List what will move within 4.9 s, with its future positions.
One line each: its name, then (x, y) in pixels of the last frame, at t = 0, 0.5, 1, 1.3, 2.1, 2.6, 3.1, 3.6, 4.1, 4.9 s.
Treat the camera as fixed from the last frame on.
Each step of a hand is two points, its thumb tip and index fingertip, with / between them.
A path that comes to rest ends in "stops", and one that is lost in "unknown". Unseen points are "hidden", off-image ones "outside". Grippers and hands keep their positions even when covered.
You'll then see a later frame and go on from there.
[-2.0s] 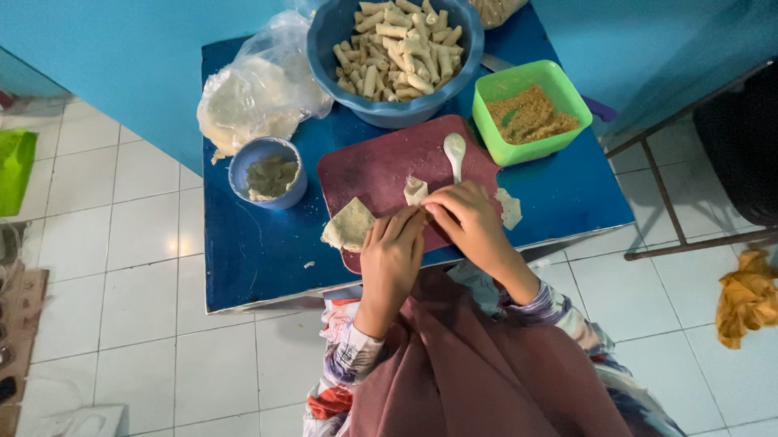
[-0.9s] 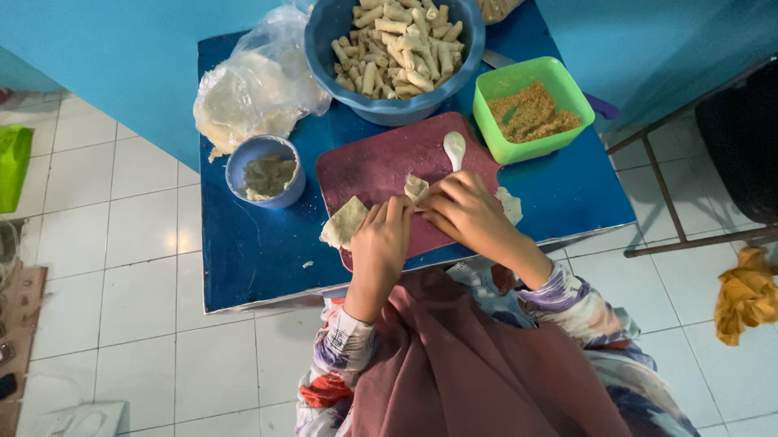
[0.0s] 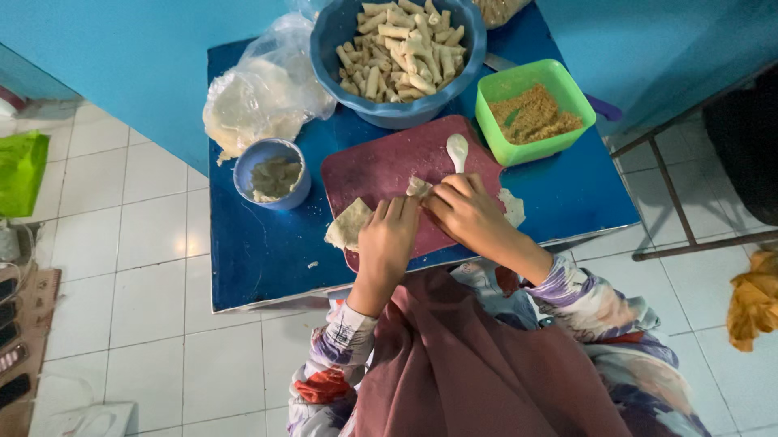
small rolled pastry wrapper: (418, 189) (415, 187) (414, 184) (411, 182) (420, 116) hidden hidden hidden hidden hidden
triangular pastry wrapper: hidden hidden hidden hidden hidden (399, 184) (394, 182) (455, 153) (438, 205) (435, 212)
triangular pastry wrapper: (346, 226) (346, 226) (346, 226) (346, 226) (394, 214) (389, 185) (385, 184) (365, 214) (350, 215) (350, 215)
white plastic spoon: (458, 155) (458, 155) (458, 155) (458, 155) (458, 155) (458, 155) (458, 155) (458, 155) (459, 151) (431, 184)
left hand: (416, 211)/(412, 208) (412, 202)/(416, 180) (407, 205)/(409, 183) (394, 203)/(394, 169) (383, 205)/(376, 194) (396, 209)/(389, 175) (400, 208)/(378, 167) (347, 219)/(328, 187) (423, 237)/(431, 214) (423, 241)/(432, 214)
right hand: (430, 214)/(426, 201) (427, 206)/(425, 191) (431, 196)/(423, 183) (428, 196)/(419, 175) (439, 132)/(432, 117) (407, 212)/(407, 195) (409, 197)/(405, 190) (466, 138)/(463, 139) (459, 178)/(470, 153) (448, 199)/(429, 182)

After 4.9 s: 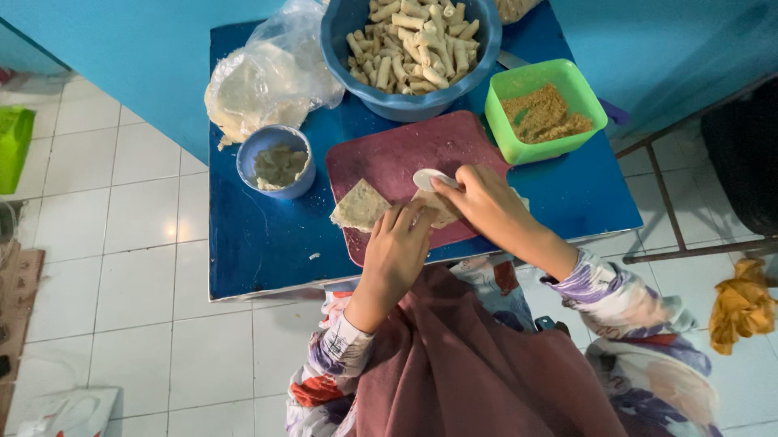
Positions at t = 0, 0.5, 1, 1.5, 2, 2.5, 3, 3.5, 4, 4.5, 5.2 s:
triangular pastry wrapper: (438, 208) (439, 204) (441, 201) (441, 202) (434, 203) (438, 202) (423, 203) (422, 200) (432, 202) stops
white plastic spoon: (435, 180) (439, 170) (459, 139) (459, 149) stops
left hand: (425, 236)/(435, 210) (424, 234)/(435, 209) (426, 237)/(434, 210) (409, 232)/(423, 207) (412, 224)/(396, 217) (420, 214)/(405, 201) (426, 217)/(405, 201) (425, 222)/(403, 206) (424, 212)/(402, 195) (426, 224)/(434, 212) (431, 232)/(426, 215)
right hand: (450, 195)/(433, 177) (460, 191)/(431, 174) (467, 161)/(464, 146) (515, 107)/(530, 110) (521, 136)/(515, 133) (523, 107)/(523, 111) (427, 207)/(424, 198) (430, 217)/(428, 208) (454, 200)/(461, 190) (444, 204)/(451, 194) (442, 225)/(431, 205)

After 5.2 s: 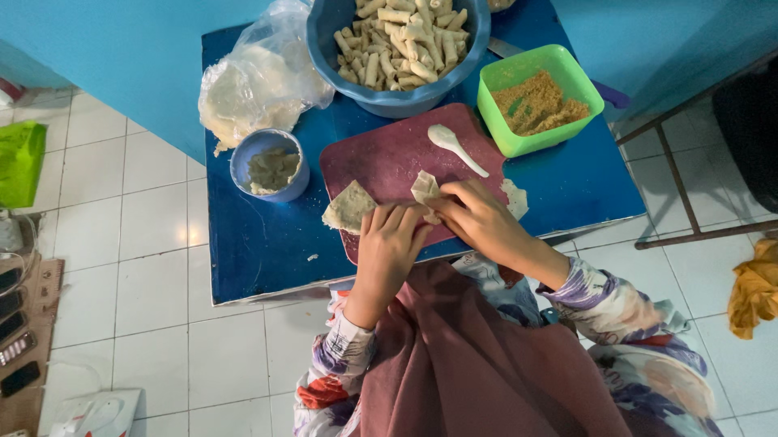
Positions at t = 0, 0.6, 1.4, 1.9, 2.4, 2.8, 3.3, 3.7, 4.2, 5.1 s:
triangular pastry wrapper: (427, 194) (424, 188) (425, 184) (422, 179) (418, 176) (416, 180) hidden hidden hidden hidden
triangular pastry wrapper: (349, 209) (349, 209) (349, 209) (349, 209) (349, 209) (361, 209) (374, 207) (437, 203) stops
white plastic spoon: (452, 146) (452, 146) (452, 146) (452, 146) (452, 146) (452, 146) (442, 138) (438, 151) (428, 178) (436, 178)
left hand: (429, 227)/(424, 211) (431, 213)/(418, 201) (426, 198)/(420, 193) (417, 204)/(420, 183) (407, 191)/(407, 161) (343, 209)/(328, 204) (362, 200)/(347, 194) (427, 194)/(417, 182) (416, 216)/(411, 196) (415, 215)/(411, 200)
right hand: (441, 220)/(429, 200) (436, 203)/(435, 196) (441, 207)/(436, 190) (439, 197)/(430, 184) (439, 193)/(424, 167) (430, 181)/(434, 174) (453, 155)/(454, 137) (463, 165)/(456, 145) (450, 190)/(416, 179) (457, 191)/(426, 177)

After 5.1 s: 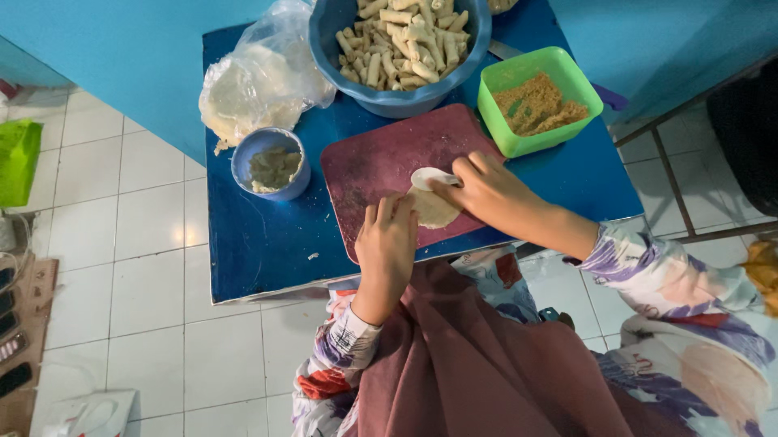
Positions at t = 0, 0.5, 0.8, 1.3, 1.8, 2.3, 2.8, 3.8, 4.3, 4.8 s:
white plastic spoon: (436, 178) (454, 136) (458, 147) stops
left hand: (415, 215)/(411, 201) (415, 216)/(412, 199) (413, 215)/(409, 189) (406, 213)/(401, 204) (409, 215)/(395, 203) (417, 221)/(394, 203) (415, 210)/(405, 193) (421, 217)/(413, 207) (423, 230)/(417, 222) (422, 214)/(414, 210)
right hand: (456, 191)/(426, 178) (465, 164)/(462, 159) (514, 95)/(532, 97) (525, 121)/(512, 120) (502, 117)/(505, 121) (430, 221)/(421, 205) (452, 207)/(456, 198) (432, 213)/(435, 192) (434, 218)/(432, 206) (434, 211)/(430, 206)

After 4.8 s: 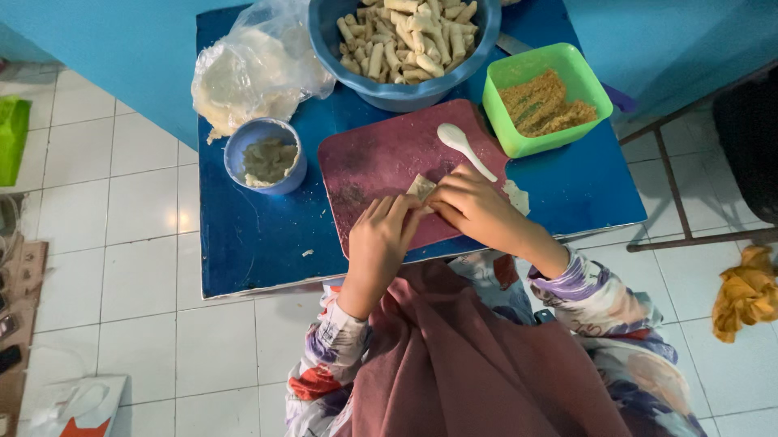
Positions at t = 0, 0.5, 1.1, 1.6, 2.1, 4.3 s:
triangular pastry wrapper: (422, 192) (422, 193) (423, 189) (418, 181) (414, 174) hidden
left hand: (421, 212)/(413, 207) (420, 220)/(418, 211) (416, 197)/(416, 183) (412, 207)/(416, 191) (410, 186)/(406, 152) (486, 3)/outside
right hand: (432, 209)/(429, 203) (440, 221)/(426, 208) (434, 207)/(430, 190) (435, 196)/(428, 182) (433, 188)/(421, 163) outside

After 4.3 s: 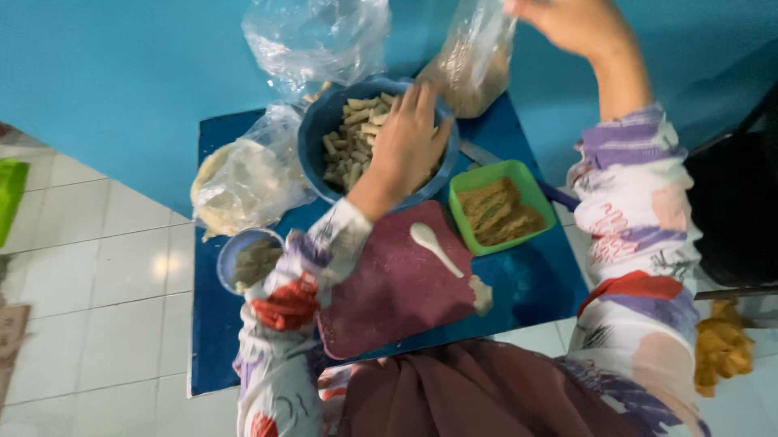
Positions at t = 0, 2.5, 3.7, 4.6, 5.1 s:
clear plastic bag of brown filling: (472, 67) (418, 198) (394, 166) (413, 121) (404, 115)
left hand: (449, 120)/(435, 80) (326, 218)/(336, 200) (294, 118)/(322, 98) (313, 6)/(323, 12) unknown

